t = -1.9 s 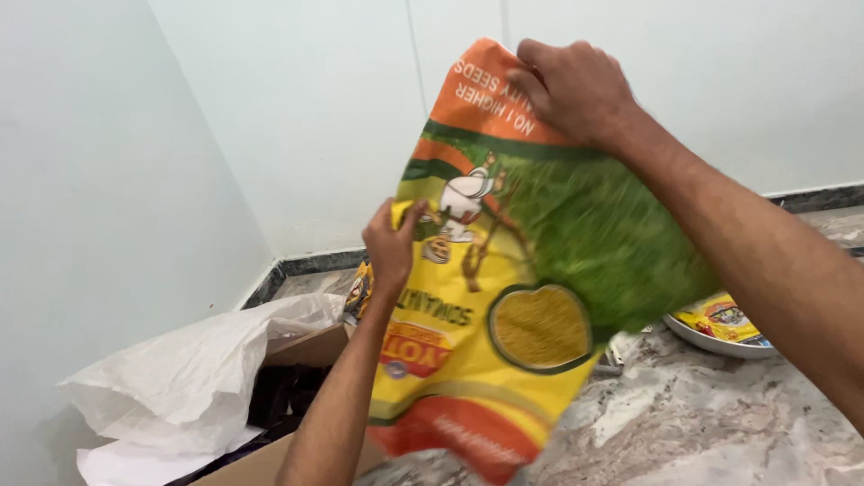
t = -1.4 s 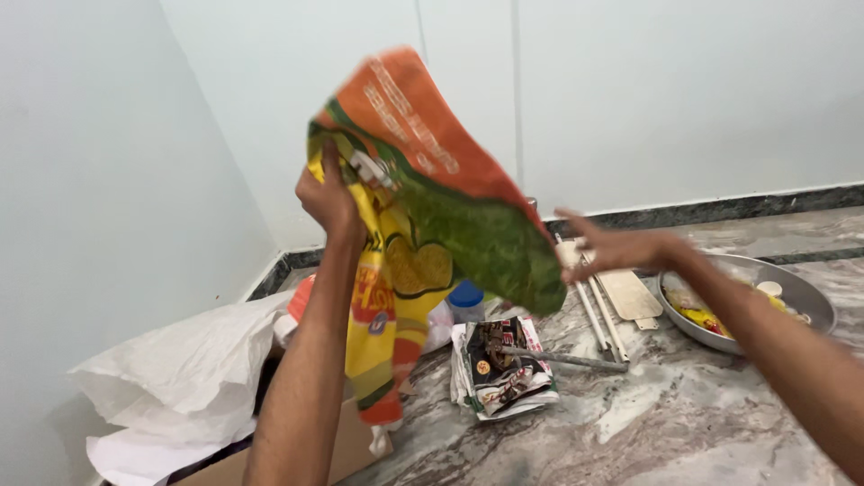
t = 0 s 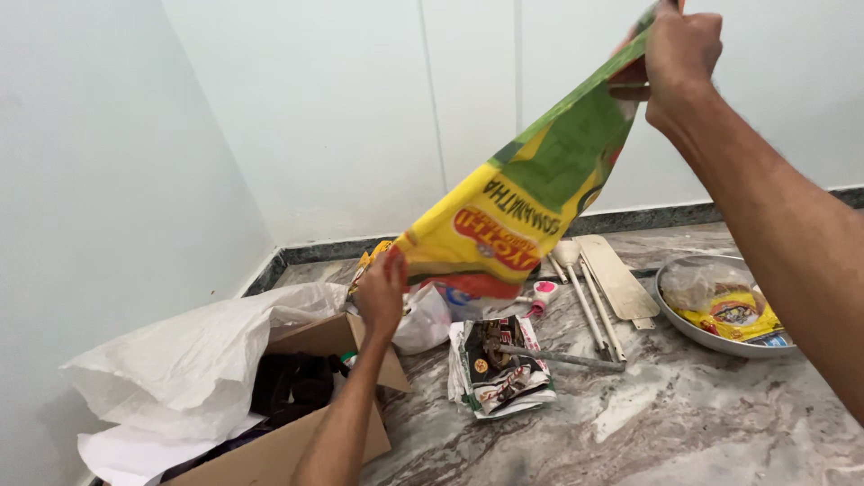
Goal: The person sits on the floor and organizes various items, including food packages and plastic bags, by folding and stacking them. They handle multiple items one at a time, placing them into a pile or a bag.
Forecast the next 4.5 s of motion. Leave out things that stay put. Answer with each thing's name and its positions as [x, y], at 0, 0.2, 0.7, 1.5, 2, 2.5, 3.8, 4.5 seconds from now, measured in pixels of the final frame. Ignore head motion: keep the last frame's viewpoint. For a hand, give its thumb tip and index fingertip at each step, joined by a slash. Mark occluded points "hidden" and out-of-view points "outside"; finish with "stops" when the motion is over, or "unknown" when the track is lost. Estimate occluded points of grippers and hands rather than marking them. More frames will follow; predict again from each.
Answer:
green, yellow and orange seed bag: [527, 203] [500, 198] [491, 182] [429, 277] [507, 211] [562, 254] [564, 206] [561, 231]
left hand: [399, 255]/[395, 255] [350, 245]/[350, 252] [321, 245]/[350, 246] [446, 142]/[442, 165] [441, 296]/[423, 233] [386, 217]/[369, 171] [422, 239]/[406, 213] [375, 196]/[387, 199]
right hand: [661, 9]/[639, 32] [638, 31]/[618, 50] [623, 8]/[590, 26] [463, 186]/[460, 180] [566, 91]/[561, 118] [602, 88]/[582, 107] [669, 74]/[643, 93] [656, 76]/[636, 92]

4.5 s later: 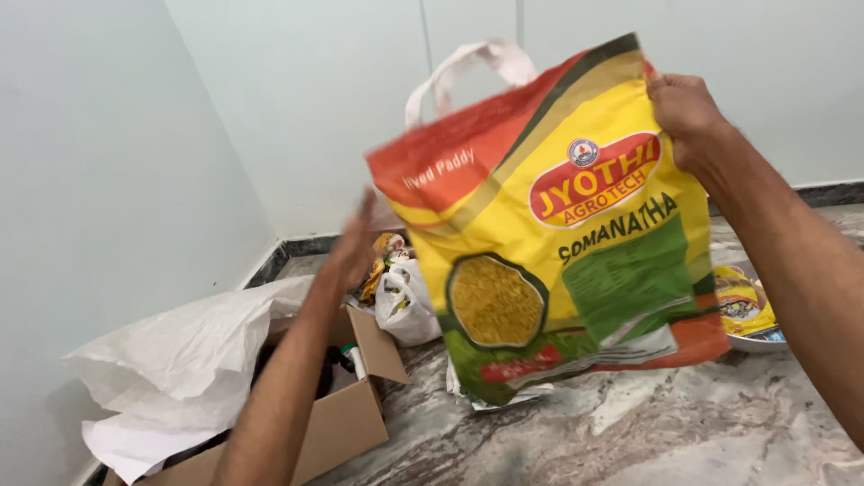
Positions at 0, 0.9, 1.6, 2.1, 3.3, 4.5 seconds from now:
green, yellow and orange seed bag: [553, 229] [518, 268] [490, 271] [522, 253] [524, 224] [477, 170]
left hand: [367, 192]/[380, 195] [354, 190]/[369, 201] [352, 183]/[352, 180] [398, 217]/[362, 154] [345, 149]/[333, 160] [456, 214]/[449, 204]
right hand: [648, 76]/[629, 92] [614, 154]/[621, 141] [606, 182]/[586, 144] [636, 108]/[637, 103] [625, 74]/[630, 69] [556, 67]/[577, 49]

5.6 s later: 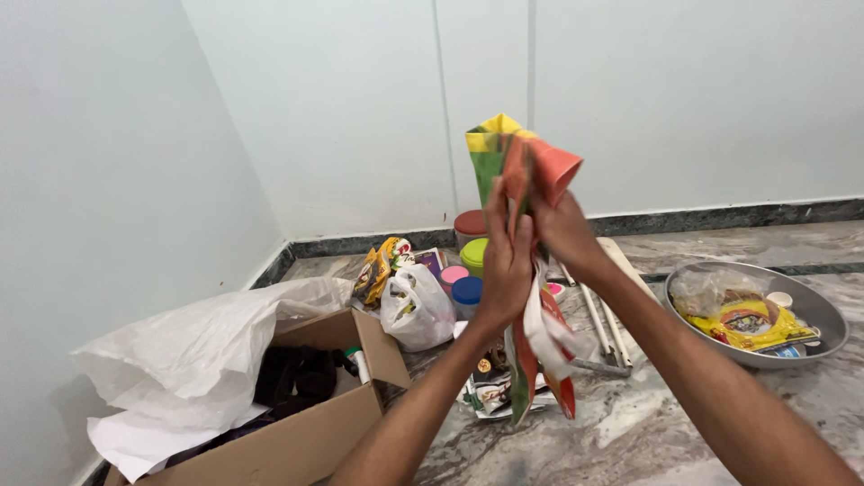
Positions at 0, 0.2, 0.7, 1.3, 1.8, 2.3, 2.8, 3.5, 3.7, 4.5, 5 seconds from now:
green, yellow and orange seed bag: [524, 243] [497, 239] [561, 286] [547, 286] [517, 346] [523, 359] [523, 358] [522, 361] [523, 359] [523, 313] [514, 291]
left hand: [525, 219]/[501, 180] [532, 229]/[518, 183] [456, 208]/[436, 190] [459, 250]/[465, 261] [469, 322]/[452, 302] [497, 345]/[493, 320] [510, 349]/[495, 318] [512, 437]/[516, 397] [503, 376]/[484, 344] [485, 287]/[493, 283] [458, 276]/[476, 270]
right hand: [525, 189]/[511, 181] [517, 198]/[503, 191] [579, 172]/[574, 184] [602, 157]/[608, 170] [545, 276]/[562, 257] [498, 333]/[499, 310] [535, 368]/[541, 344] [535, 368]/[541, 343] [537, 368]/[543, 343] [590, 319]/[568, 328] [564, 284]/[542, 290]

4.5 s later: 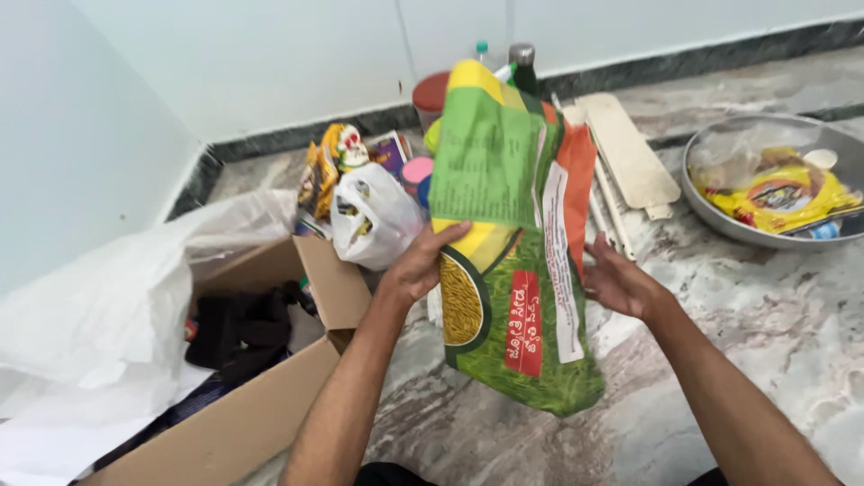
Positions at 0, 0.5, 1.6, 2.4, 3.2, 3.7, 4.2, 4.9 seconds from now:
green, yellow and orange seed bag: [516, 243] [505, 232] [458, 238] [495, 261] [475, 223] [513, 204] [490, 221] [493, 251]
left hand: [465, 225]/[475, 214] [422, 234]/[449, 214] [325, 214]/[334, 199] [356, 227]/[343, 176] [337, 202]/[308, 175] [365, 174]/[388, 164] [416, 98]/[462, 102] [406, 159]/[481, 118]
right hand: [599, 237]/[569, 245] [573, 210]/[541, 216] [613, 120]/[564, 139] [602, 147]/[682, 17] [608, 123]/[602, 121] [629, 129]/[654, 135] [481, 210]/[483, 151] [464, 295]/[487, 144]

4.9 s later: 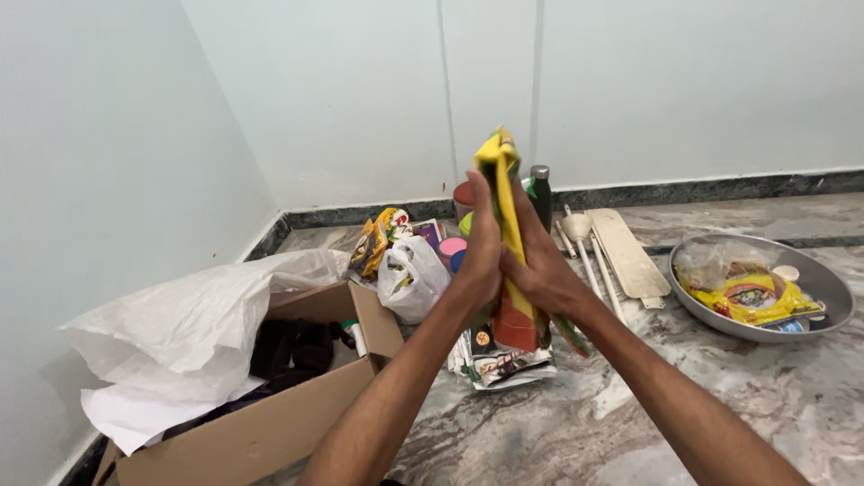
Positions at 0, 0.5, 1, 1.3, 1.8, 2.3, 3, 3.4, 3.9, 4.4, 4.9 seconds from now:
green, yellow and orange seed bag: [510, 236] [526, 213] [475, 246] [453, 291] [503, 330] [502, 328] [506, 334] [499, 307] [506, 326] [508, 335] [508, 335]
hammer with grey metal handle: [600, 345] [600, 345] [600, 345] [600, 345] [584, 327] [616, 295] [547, 318] [551, 321] [557, 322] [563, 328] [563, 328]
left hand: [469, 177]/[509, 169] [589, 316]/[537, 230] [456, 283]/[448, 281] [429, 321]/[431, 319] [476, 357]/[476, 354] [477, 356]/[471, 352] [481, 357]/[474, 353] [490, 305]/[471, 278] [526, 337]/[498, 289] [446, 308]/[434, 279] [370, 282]/[375, 278]
right hand: [493, 249]/[512, 175] [567, 179]/[569, 156] [515, 208]/[510, 188] [543, 303]/[543, 296] [548, 329]/[547, 313] [602, 289]/[607, 286] [537, 318]/[539, 311] [540, 322]/[543, 312] [541, 325]/[546, 308] [521, 298]/[530, 271] [354, 354]/[363, 346]

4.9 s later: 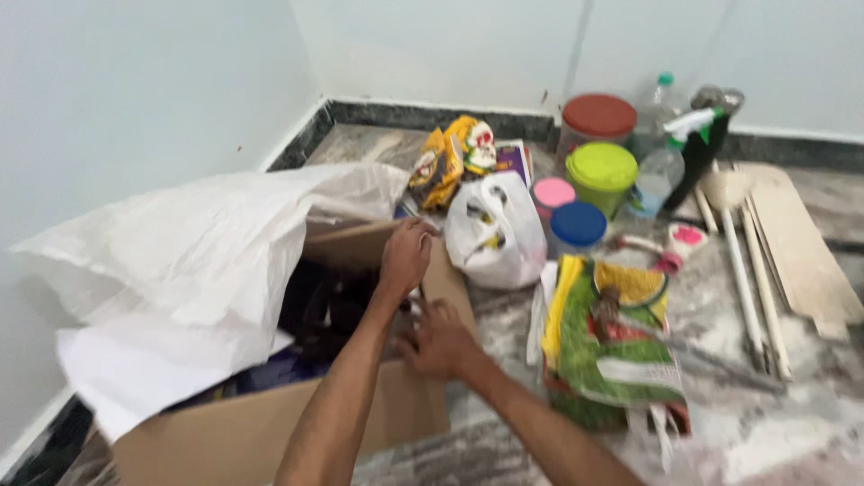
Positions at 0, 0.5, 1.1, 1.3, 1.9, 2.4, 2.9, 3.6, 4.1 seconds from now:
yellow and dark purple printed sack: [452, 158] [447, 132] [382, 95] [362, 47] [735, 177] [787, 131] outside outside outside
left hand: [425, 239]/[432, 235] [444, 179]/[456, 160] [353, 68]/[349, 29] [332, 10]/outside [558, 105]/[582, 38] [428, 160]/[411, 114] [508, 138]/[457, 107] outside/[817, 193] outside
right hand: [398, 345]/[409, 331] [408, 342]/[404, 328] [387, 344]/[387, 324] [396, 345]/[398, 299] outside outside outside outside outside

